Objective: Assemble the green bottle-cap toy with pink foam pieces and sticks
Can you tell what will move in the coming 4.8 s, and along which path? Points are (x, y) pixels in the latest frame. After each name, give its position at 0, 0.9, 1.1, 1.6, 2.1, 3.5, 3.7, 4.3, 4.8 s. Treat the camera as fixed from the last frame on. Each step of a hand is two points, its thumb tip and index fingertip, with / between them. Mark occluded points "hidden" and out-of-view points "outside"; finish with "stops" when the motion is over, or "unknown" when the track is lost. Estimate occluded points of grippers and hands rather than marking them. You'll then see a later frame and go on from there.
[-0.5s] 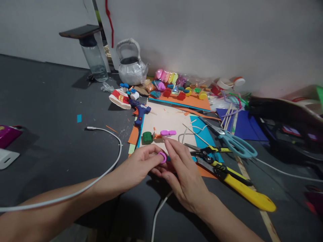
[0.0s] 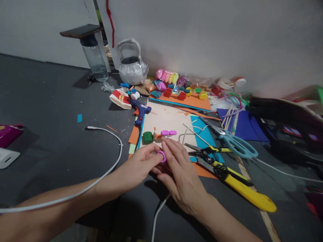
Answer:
pink cup-shaped foam clay piece: (163, 157) (164, 158) (163, 156) (164, 156) (162, 158) (164, 166) stops
left hand: (170, 153)/(172, 157) (172, 155)/(166, 161) (169, 155)/(165, 157) (168, 155)/(168, 157) (168, 158)/(169, 158) (161, 164)/(167, 167) (163, 166)/(160, 174) (165, 169)/(165, 173) (164, 170)/(166, 173)
right hand: (158, 174)/(160, 143) (156, 170)/(161, 140) (164, 169)/(162, 146) (167, 169)/(163, 149) (168, 169)/(160, 152) (169, 169)/(168, 165) (170, 169)/(167, 161) (169, 170)/(167, 168) (169, 170)/(167, 166)

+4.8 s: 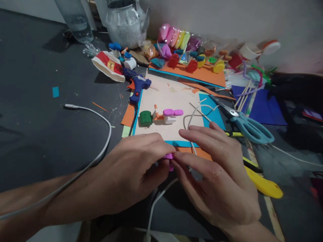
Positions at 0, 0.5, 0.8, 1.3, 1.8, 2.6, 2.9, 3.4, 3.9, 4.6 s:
pink cup-shaped foam clay piece: (169, 157) (170, 154) (170, 154) (169, 151) (171, 151) (171, 150) (171, 149) (171, 152) (169, 152) (171, 153)
left hand: (168, 161)/(170, 164) (173, 155)/(168, 165) (174, 157)/(162, 171) (170, 151)/(162, 167) (169, 147)/(173, 161) (171, 154)/(174, 164) (171, 149)/(179, 151) (170, 147)/(173, 156) (166, 150)/(172, 150) (171, 158)/(175, 157)
right hand: (175, 160)/(174, 157) (178, 159)/(176, 151) (177, 160)/(172, 152) (178, 163)/(167, 143) (175, 165)/(167, 138) (177, 156)/(168, 137) (178, 156)/(173, 140) (177, 159)/(168, 142) (172, 159)/(172, 146) (178, 154)/(175, 152)

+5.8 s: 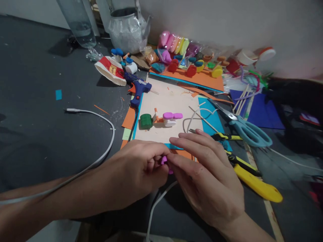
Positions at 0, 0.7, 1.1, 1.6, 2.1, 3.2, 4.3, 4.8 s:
pink cup-shaped foam clay piece: (165, 160) (170, 155) (171, 156) (173, 154) (176, 157) (175, 159) (171, 150) (171, 152)
left hand: (164, 166)/(160, 171) (172, 155)/(174, 166) (176, 155)/(180, 160) (187, 151)/(181, 154) (194, 154)/(182, 152) (187, 156)/(178, 153) (182, 150)/(174, 145) (188, 152)/(180, 154)
right hand: (174, 161)/(167, 157) (179, 160)/(174, 152) (178, 162)/(169, 142) (180, 164)/(171, 142) (171, 171)/(169, 138) (171, 171)/(168, 140) (172, 169)/(169, 139) (166, 170)/(165, 137)

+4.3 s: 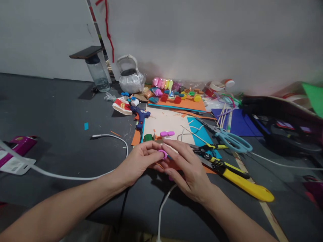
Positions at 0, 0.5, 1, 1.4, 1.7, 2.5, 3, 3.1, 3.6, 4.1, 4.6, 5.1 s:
pink cup-shaped foam clay piece: (164, 154) (164, 155) (164, 158) (165, 158) (164, 156) (165, 157) (166, 158) (166, 159) (163, 159) (162, 157) (162, 157) (163, 161)
left hand: (168, 153)/(166, 152) (171, 153)/(170, 157) (171, 155)/(167, 161) (171, 155)/(167, 163) (172, 154)/(169, 161) (172, 158)/(168, 163) (172, 157)/(168, 163) (172, 158)/(168, 164) (170, 159)/(167, 160) (169, 157)/(169, 160) (168, 158)/(170, 160) (169, 160)/(172, 162)
right hand: (166, 167)/(161, 147) (163, 168)/(159, 147) (162, 168)/(156, 148) (161, 169)/(157, 147) (165, 165)/(160, 146) (164, 164)/(159, 150) (164, 163)/(159, 151) (164, 164)/(160, 151) (167, 164)/(161, 155) (169, 166)/(159, 150) (169, 166)/(160, 149) (170, 163)/(161, 153)

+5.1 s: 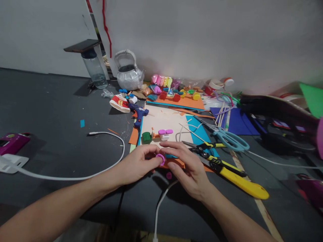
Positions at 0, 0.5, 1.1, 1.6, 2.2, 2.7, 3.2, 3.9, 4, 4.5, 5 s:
pink cup-shaped foam clay piece: (160, 159) (161, 157) (163, 157) (164, 164) (166, 166) (166, 167) (163, 161) (162, 157) stops
left hand: (167, 159)/(170, 160) (167, 158)/(168, 162) (168, 157)/(169, 163) (168, 165)/(165, 169) (167, 165)/(164, 170) (166, 165)/(163, 170) (167, 158)/(166, 164) (170, 154)/(170, 160) (170, 155)/(169, 160) (170, 155)/(168, 162) (171, 154)/(169, 156)
right hand: (168, 162)/(159, 152) (170, 162)/(158, 152) (169, 164)/(157, 151) (169, 168)/(158, 160) (170, 166)/(158, 160) (169, 167)/(158, 158) (167, 168)/(159, 150) (167, 165)/(158, 149) (167, 165)/(158, 149) (166, 166)/(158, 149) (160, 169)/(158, 143)

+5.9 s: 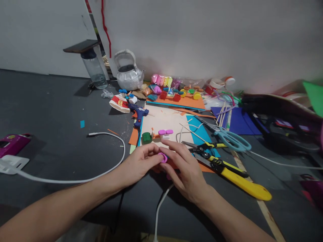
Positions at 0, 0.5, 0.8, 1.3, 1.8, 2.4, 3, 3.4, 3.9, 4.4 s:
left hand: (170, 155)/(166, 159) (169, 155)/(164, 158) (169, 156)/(164, 159) (168, 153)/(161, 157) (169, 158)/(167, 160) (168, 155)/(165, 157) (170, 153)/(167, 160) (166, 156)/(162, 161) (163, 157)/(163, 162) (167, 159)/(162, 161)
right hand: (164, 162)/(157, 149) (164, 163)/(158, 144) (161, 166)/(156, 146) (163, 164)/(160, 142) (165, 161)/(157, 149) (166, 162)/(159, 149) (169, 156)/(163, 152) (167, 162)/(160, 153) stops

